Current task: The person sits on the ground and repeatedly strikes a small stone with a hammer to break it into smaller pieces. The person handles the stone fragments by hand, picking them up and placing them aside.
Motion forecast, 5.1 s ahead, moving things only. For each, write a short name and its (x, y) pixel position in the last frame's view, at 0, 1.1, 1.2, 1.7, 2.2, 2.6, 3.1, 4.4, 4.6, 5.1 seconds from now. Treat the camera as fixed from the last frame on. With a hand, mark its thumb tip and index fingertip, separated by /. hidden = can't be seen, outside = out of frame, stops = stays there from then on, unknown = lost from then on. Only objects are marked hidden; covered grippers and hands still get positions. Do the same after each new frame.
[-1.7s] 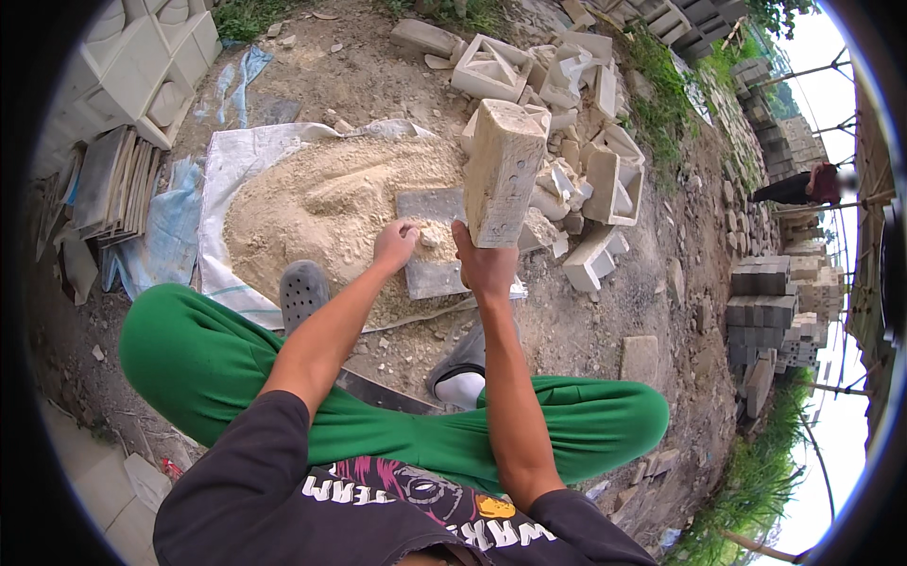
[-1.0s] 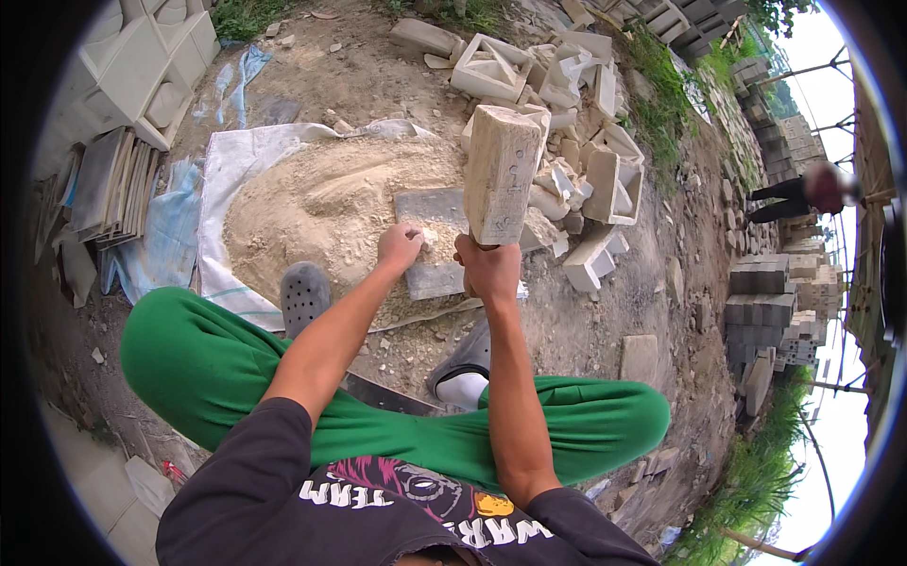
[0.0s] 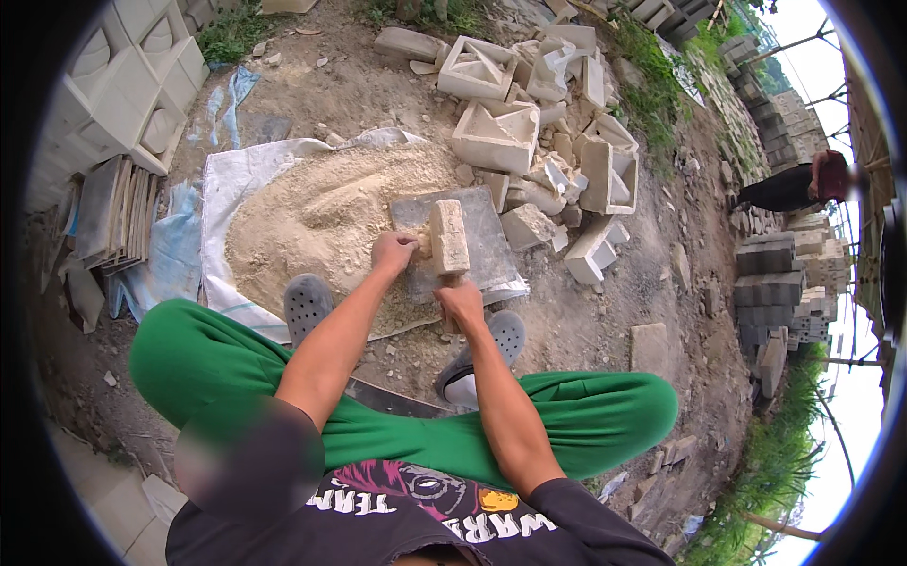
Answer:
wooden block mallet: (449, 239) (494, 184) (476, 207) (473, 198) (448, 233) (474, 190) (478, 184) (454, 220) (488, 179) (449, 227)
right hand: (437, 290)/(442, 291) (457, 246)/(465, 249) (449, 260)/(457, 260) (451, 259)/(457, 264) (438, 285)/(446, 291) (446, 249)/(453, 248) (454, 249)/(460, 253) (444, 274)/(450, 276) (456, 243)/(464, 247) (438, 280)/(446, 282)

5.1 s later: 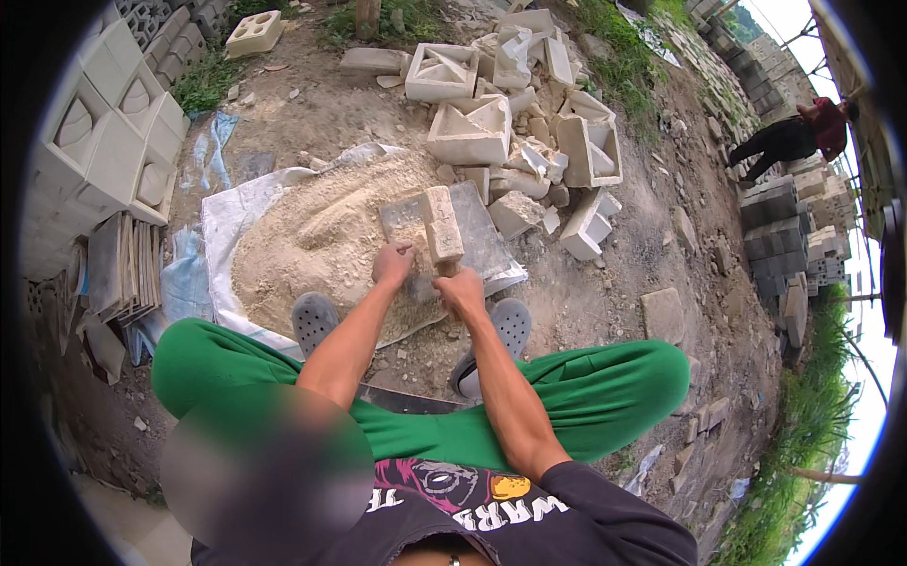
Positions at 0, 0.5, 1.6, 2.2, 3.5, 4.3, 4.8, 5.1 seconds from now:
wooden block mallet: (442, 226) (444, 234) (471, 169) (466, 181) (457, 189) (476, 171) (454, 204) (475, 189)
right hand: (440, 279)/(449, 281) (436, 280)/(443, 282) (451, 234)/(460, 237) (451, 246)/(459, 250) (448, 251)/(455, 250) (448, 237)/(457, 239) (444, 259)/(452, 260) (439, 248)/(446, 243)

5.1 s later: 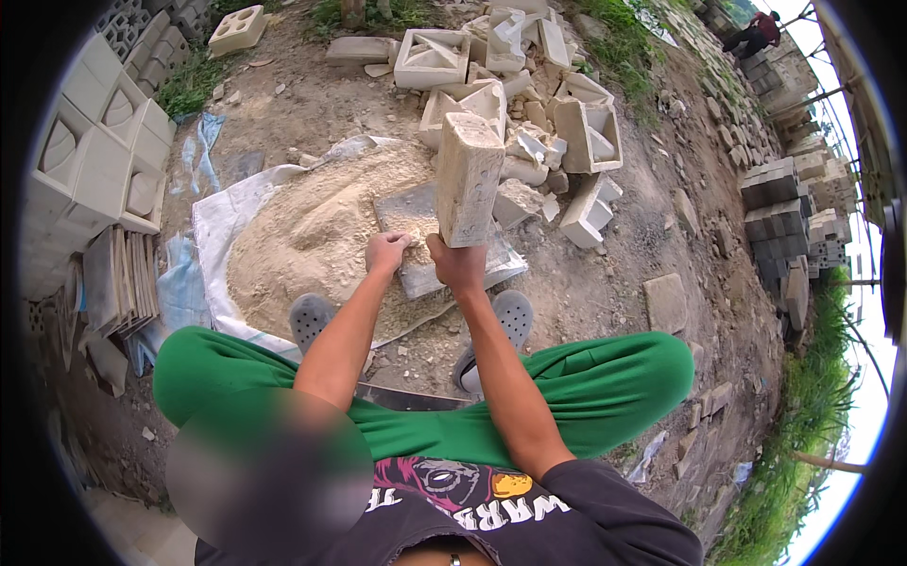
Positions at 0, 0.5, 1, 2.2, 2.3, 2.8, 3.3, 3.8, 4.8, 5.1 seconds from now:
wooden block mallet: (468, 180) (476, 170) (457, 206) (446, 230) (450, 218) (436, 230) (462, 168) (455, 199) (468, 176) (448, 233)
left hand: (409, 237)/(405, 237) (412, 239)/(409, 238) (412, 236)/(409, 235) (411, 237)/(405, 238) (412, 237)/(407, 238) (413, 238)/(408, 239) (418, 257)/(406, 262) (426, 250)/(419, 248) (392, 267)/(392, 260) (395, 253)/(390, 248)
right hand: (433, 243)/(440, 237) (450, 234)/(459, 237) (450, 262)/(458, 265) (440, 280)/(449, 281) (445, 272)/(453, 273) (433, 276)/(441, 272) (442, 236)/(453, 236) (448, 259)/(457, 260) (447, 243)/(455, 248) (449, 282)/(462, 284)

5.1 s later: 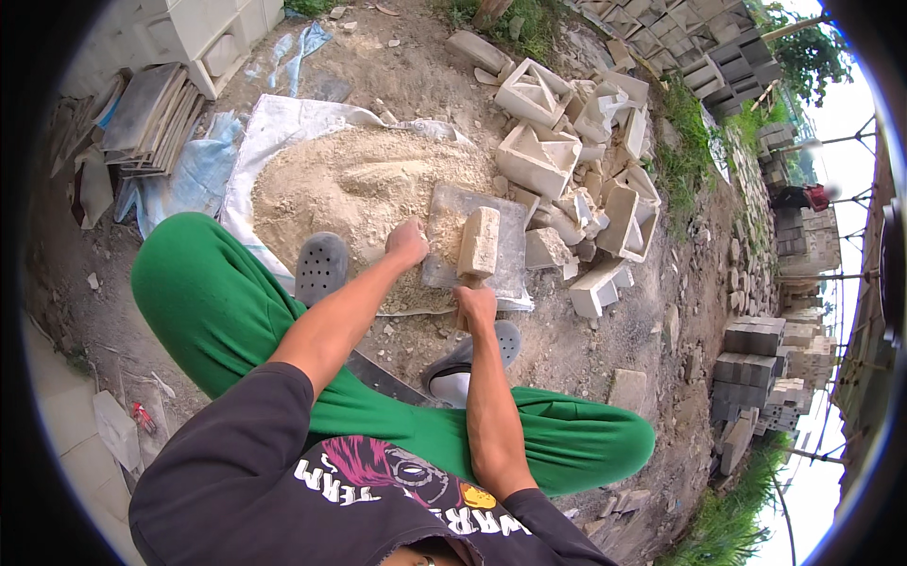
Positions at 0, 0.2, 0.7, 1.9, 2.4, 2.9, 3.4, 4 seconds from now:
wooden block mallet: (479, 245) (507, 218) (474, 248) (546, 208) (541, 197) (502, 219) (478, 233) (492, 231)
left hand: (423, 239)/(420, 232) (453, 240)/(450, 229) (450, 240)/(451, 235) (448, 240)/(446, 236) (441, 237)/(440, 236) (447, 234)/(447, 233) stops
right hand: (460, 287)/(468, 295) (478, 269)/(485, 272) (457, 291)/(468, 293) (491, 247)/(496, 248) (497, 242)/(503, 247) (473, 266)/(478, 267) (459, 271)/(466, 272) (469, 264)/(476, 268)

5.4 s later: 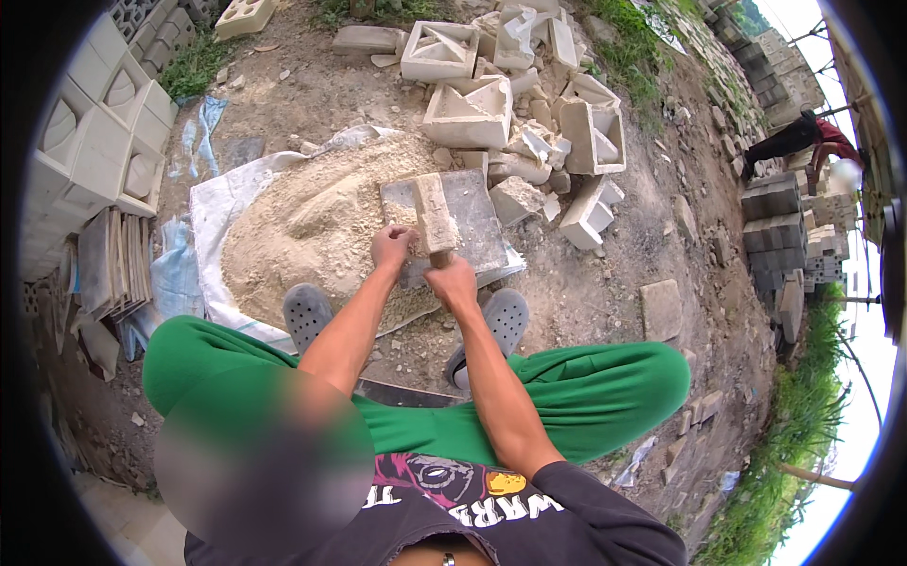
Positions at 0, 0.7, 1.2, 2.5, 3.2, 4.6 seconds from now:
wooden block mallet: (434, 216) (418, 223) (452, 165) (454, 167) (450, 177) (455, 202)
left hand: (412, 232)/(409, 232) (399, 235)/(395, 230) (401, 245)/(391, 241) (389, 244)/(385, 246) (411, 236)/(407, 235) (409, 235)/(408, 232)
right hand: (430, 264)/(438, 264) (426, 267)/(435, 260) (431, 231)/(442, 233) (436, 236)/(447, 230) (439, 244)/(451, 242) (443, 260)/(453, 257)

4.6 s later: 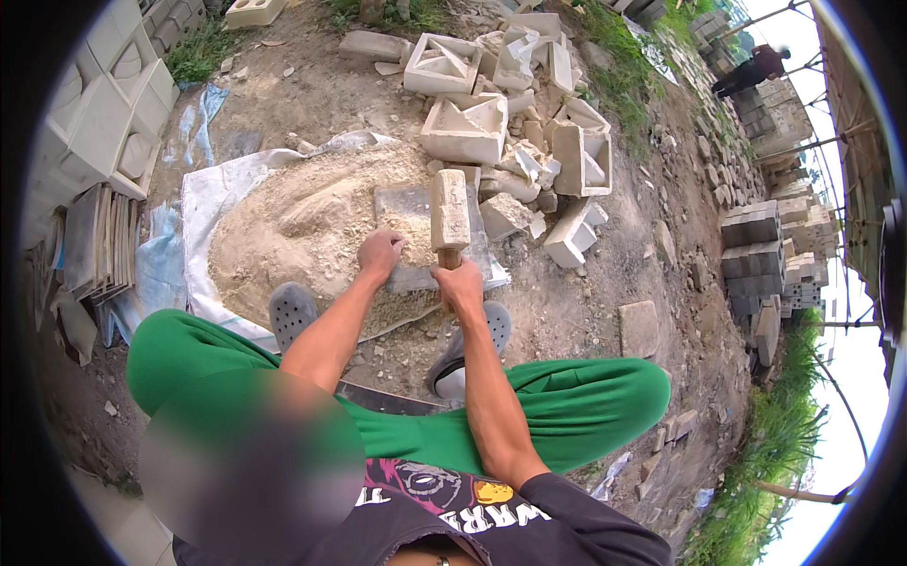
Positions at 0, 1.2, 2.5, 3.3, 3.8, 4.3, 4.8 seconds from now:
wooden block mallet: (449, 212) (412, 239) (446, 200) (486, 217) (458, 170) (435, 191) (414, 232)
left hand: (400, 242)/(399, 239) (370, 244)/(369, 236) (378, 240)/(376, 234) (418, 227)/(424, 223) (358, 241)/(357, 231) (369, 265)/(366, 256) (362, 247)/(361, 240)
right hand: (434, 269)/(443, 267) (416, 289)/(426, 284) (423, 258)/(436, 254) (464, 271)/(471, 275) (429, 239)/(441, 232) (422, 254)/(433, 252) (410, 277)/(419, 277)

